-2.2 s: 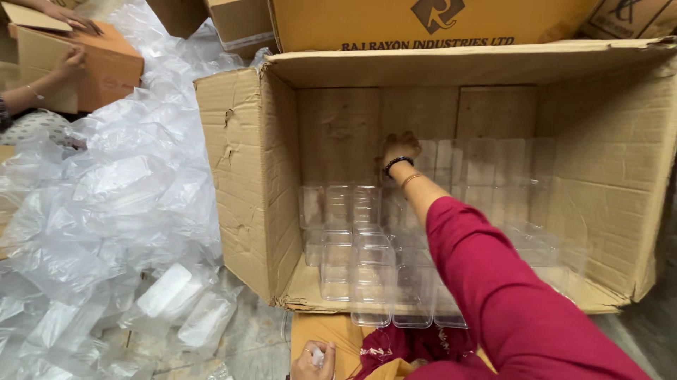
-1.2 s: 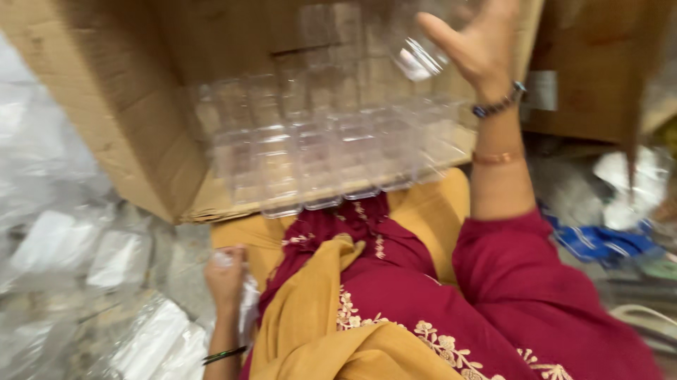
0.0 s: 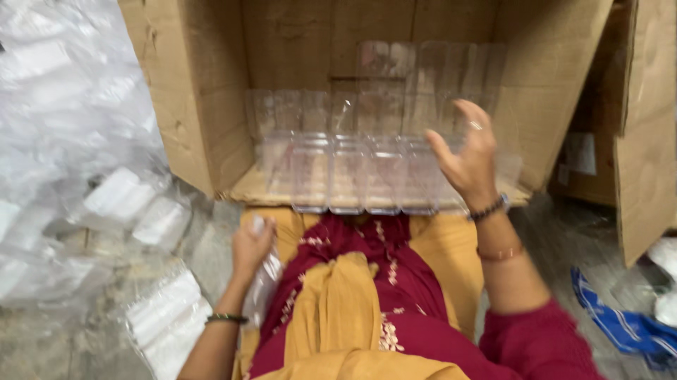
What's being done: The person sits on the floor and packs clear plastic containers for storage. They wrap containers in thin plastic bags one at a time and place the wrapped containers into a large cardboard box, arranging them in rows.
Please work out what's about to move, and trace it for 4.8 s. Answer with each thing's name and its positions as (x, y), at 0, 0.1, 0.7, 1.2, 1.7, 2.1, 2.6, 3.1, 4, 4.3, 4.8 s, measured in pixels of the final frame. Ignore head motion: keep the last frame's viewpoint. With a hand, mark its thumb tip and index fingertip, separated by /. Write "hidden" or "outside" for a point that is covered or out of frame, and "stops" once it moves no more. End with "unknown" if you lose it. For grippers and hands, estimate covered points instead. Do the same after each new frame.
bunch of thin plastic bags: (262, 277) (271, 272) (284, 249) (244, 242) (267, 229) (275, 252) (288, 255) (295, 253) (284, 271) (258, 296) (268, 215)
clear plastic container: (373, 60) (373, 60) (366, 61) (255, 138) (273, 172) (273, 172) (273, 172) (273, 172) (273, 172) (273, 172) (271, 165)
thin clear plastic bag: hidden hidden hidden hidden hidden hidden hidden hidden hidden (289, 259) (247, 165)
left hand: (275, 219)/(269, 226) (279, 226)/(275, 237) (292, 232)/(287, 236) (253, 196)/(231, 180) (274, 180)/(261, 169) (271, 203)/(266, 190) (293, 207)/(288, 210) (294, 203)/(291, 224) (287, 221)/(291, 233) (253, 236)/(268, 236) (261, 153)/(262, 145)
right hand: (432, 138)/(458, 111) (387, 103)/(404, 77) (351, 60)/(364, 28) (249, 139)/(253, 102) (313, 184)/(320, 164) (292, 216)/(287, 211) (310, 201)/(308, 201) (321, 196)/(318, 199) (309, 208)/(306, 216) (311, 211)/(313, 213) (298, 154)/(303, 154)

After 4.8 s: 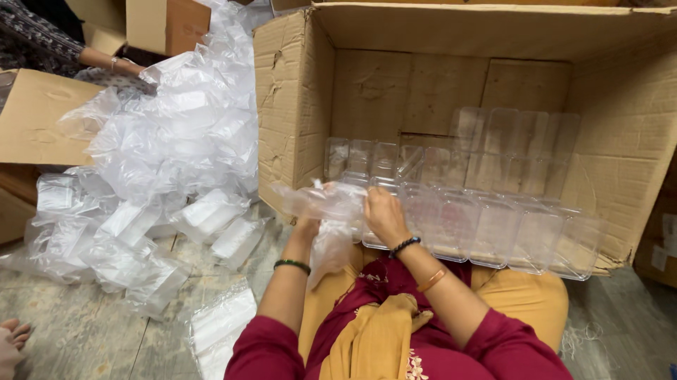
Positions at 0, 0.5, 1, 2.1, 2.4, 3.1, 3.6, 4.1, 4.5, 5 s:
bunch of thin plastic bags: (329, 248) (305, 323) (278, 362) (324, 280) (347, 290) (365, 272) (304, 346) (226, 279) (298, 260) (343, 277)
clear plastic container: (341, 203) (316, 264) (328, 303) (230, 224) (230, 224) (230, 224) (230, 224) hidden hidden hidden
clear plastic container: (382, 213) (382, 213) (382, 213) (382, 213) (382, 213) (380, 230) (339, 301) (224, 216) (206, 211) (206, 211)
thin clear plastic bag: (319, 201) (292, 259) (334, 311) (230, 224) (230, 224) (230, 224) (230, 224) hidden hidden hidden
thin clear plastic bag: hidden hidden hidden hidden hidden (392, 235) (340, 305) (224, 216) (206, 211) (206, 211)
left hand: (332, 192)/(333, 185) (304, 247)/(302, 231) (307, 334)/(318, 298) (317, 249)/(317, 249) (346, 252)/(349, 262) (349, 205)/(355, 207) (320, 272)/(333, 274) (208, 215)/(206, 225) (266, 223)/(273, 210) (346, 230)/(340, 242)
right hand: (366, 196)/(369, 197) (341, 250)/(344, 256) (318, 256)/(318, 250) (342, 245)/(337, 244) (365, 245)/(360, 252) (386, 219)/(383, 217) (340, 262)/(344, 262) (331, 266)/(328, 253) (312, 250)/(310, 228) (371, 226)/(368, 229)

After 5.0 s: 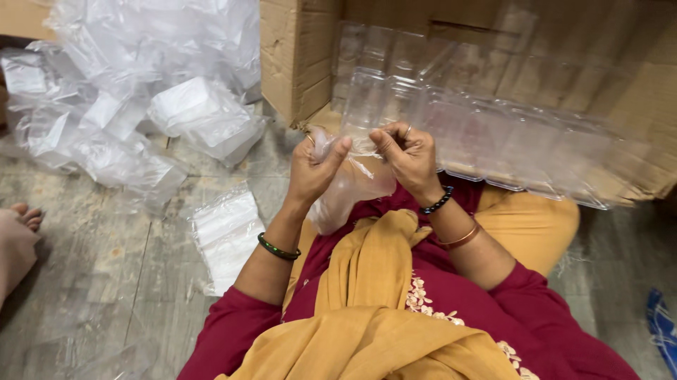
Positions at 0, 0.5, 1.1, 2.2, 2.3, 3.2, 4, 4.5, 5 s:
bunch of thin plastic bags: (341, 190) (334, 226) (352, 211) (205, 130) (204, 127) (354, 161) (371, 183) (358, 203) (414, 183)
clear plastic container: (428, 127) (428, 127) (364, 166) (178, 65) (170, 68) hidden hidden hidden hidden
thin clear plastic bag: hidden (379, 202) (350, 170) (173, 64) (166, 66) hidden hidden hidden hidden
thin clear plastic bag: hidden hidden hidden hidden hidden hidden hidden (391, 186) (455, 130)
left hand: (347, 140)/(339, 153) (351, 172)/(363, 178) (339, 162)/(349, 144) (150, 45)/(170, 79) (155, 47)/(165, 84) (356, 127)/(353, 110) (386, 144)/(379, 142) (378, 163)/(385, 172) (450, 104)/(452, 104)
right hand: (377, 137)/(373, 140) (409, 172)/(403, 171) (395, 153)/(385, 155) (341, 174)/(343, 165) (342, 174)/(344, 166) (380, 130)/(378, 124) (406, 143)/(402, 139) (409, 158)/(405, 165) (498, 122)/(506, 115)

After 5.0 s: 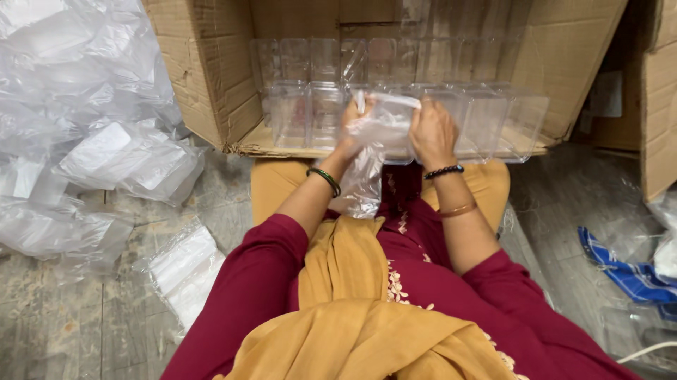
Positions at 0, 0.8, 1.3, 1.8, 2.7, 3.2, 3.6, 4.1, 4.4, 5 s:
bunch of thin plastic bags: (362, 179) (264, 288) (195, 225) (253, 192) (319, 195) (332, 198) (340, 203) (381, 184) (356, 201) (265, 296)
clear plastic container: (391, 125) (297, 229) (145, 159) (131, 164) stops
clear plastic container: (450, 118) (450, 118) (450, 118) (450, 118) (450, 118) (450, 118) (450, 118) (432, 128) (383, 149) (292, 242)
thin clear plastic bag: (383, 121) (306, 234) (147, 159) (131, 164) stops
thin clear plastic bag: hidden hidden hidden hidden hidden hidden hidden (421, 142) (390, 161) (295, 243)
left hand: (374, 99)/(377, 98) (272, 208)/(280, 204) (148, 157)/(131, 185) (237, 159)/(238, 147) (316, 154)/(318, 161) (332, 161)/(335, 158) (350, 166)/(352, 176) (399, 107)/(404, 108) (349, 130)/(353, 142) (262, 223)/(268, 225)
right hand: (419, 106)/(424, 98) (289, 182)/(291, 181) (284, 200)/(282, 184) (274, 161)/(277, 157) (339, 144)/(337, 150) (358, 149)/(358, 150) (372, 155)/(371, 160) (456, 117)/(462, 109) (406, 134)/(402, 140) (275, 187)/(277, 182)

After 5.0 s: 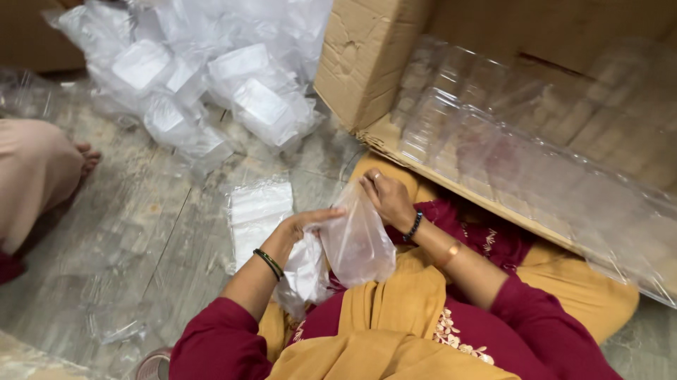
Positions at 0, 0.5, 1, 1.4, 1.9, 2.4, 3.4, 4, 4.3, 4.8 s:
bunch of thin plastic bags: (305, 269) (293, 206) (374, 187) (417, 214) (423, 242) (475, 243) (309, 234) (302, 205) (369, 186) (418, 208)
clear plastic container: (357, 241) (313, 145) (308, 147) (308, 147) (308, 147) (308, 147) hidden hidden hidden hidden
clear plastic container: (605, 227) (605, 227) (605, 227) (605, 227) (605, 227) (532, 217) (310, 164) (299, 134) stops
thin clear plastic bag: (357, 241) (313, 145) (308, 147) (308, 147) (308, 147) (308, 147) hidden hidden hidden hidden
thin clear plastic bag: hidden hidden hidden hidden (494, 262) (536, 221) (310, 164) (299, 134) stops
left hand: (335, 205)/(336, 207) (301, 151)/(288, 157) (390, 152)/(393, 141) (445, 182)/(441, 174) (477, 208)/(479, 213) (518, 181)/(523, 190) (291, 161)/(301, 164) (303, 155)/(307, 154) (368, 138)/(379, 137) (449, 175)/(448, 174)
right hand: (366, 182)/(370, 178) (385, 196)/(389, 179) (405, 167)/(401, 168) (470, 180)/(466, 177) (546, 255)/(544, 249) (584, 213)/(567, 218) (362, 187)/(363, 177) (373, 189)/(377, 174) (400, 164)/(395, 163) (482, 181)/(478, 177)

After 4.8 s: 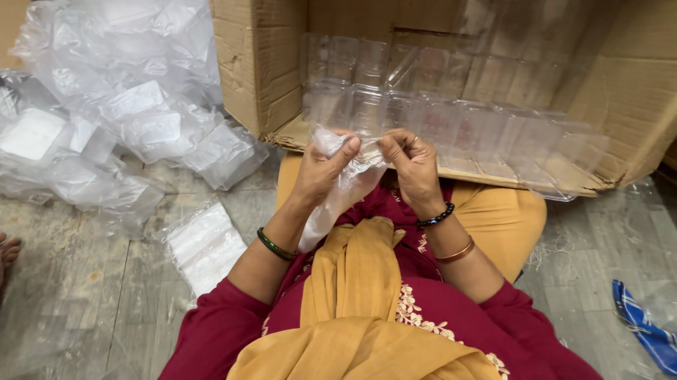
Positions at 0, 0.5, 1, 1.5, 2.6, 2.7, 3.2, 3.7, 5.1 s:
bunch of thin plastic bags: (341, 185) (364, 198) (480, 189) (361, 217) (230, 162) (243, 143) (417, 73) (338, 53) (315, 194)
clear plastic container: (571, 164) (571, 164) (554, 166) (383, 178) hidden hidden hidden hidden (194, 150)
row of clear plastic containers: (530, 28) (530, 28) (530, 28) (530, 28) (530, 28) (530, 28) (515, 40) (465, 62) (465, 152)
thin clear plastic bag: hidden hidden (558, 159) (379, 184) hidden hidden hidden hidden (194, 150)
left hand: (354, 146)/(356, 145) (390, 160)/(396, 169) (529, 132)/(523, 126) (364, 157)/(369, 161) (251, 113)/(250, 120) (269, 96)/(268, 100) (478, 34)/(459, 13) (380, 43)/(347, 36) (321, 162)/(317, 175)
right hand: (386, 143)/(383, 141) (421, 159)/(419, 162) (597, 154)/(593, 161) (412, 167)/(406, 163) (481, 135)/(482, 130) (504, 122)/(506, 118) (540, 43)/(599, 46) (551, 79)/(630, 39) (339, 174)/(344, 153)

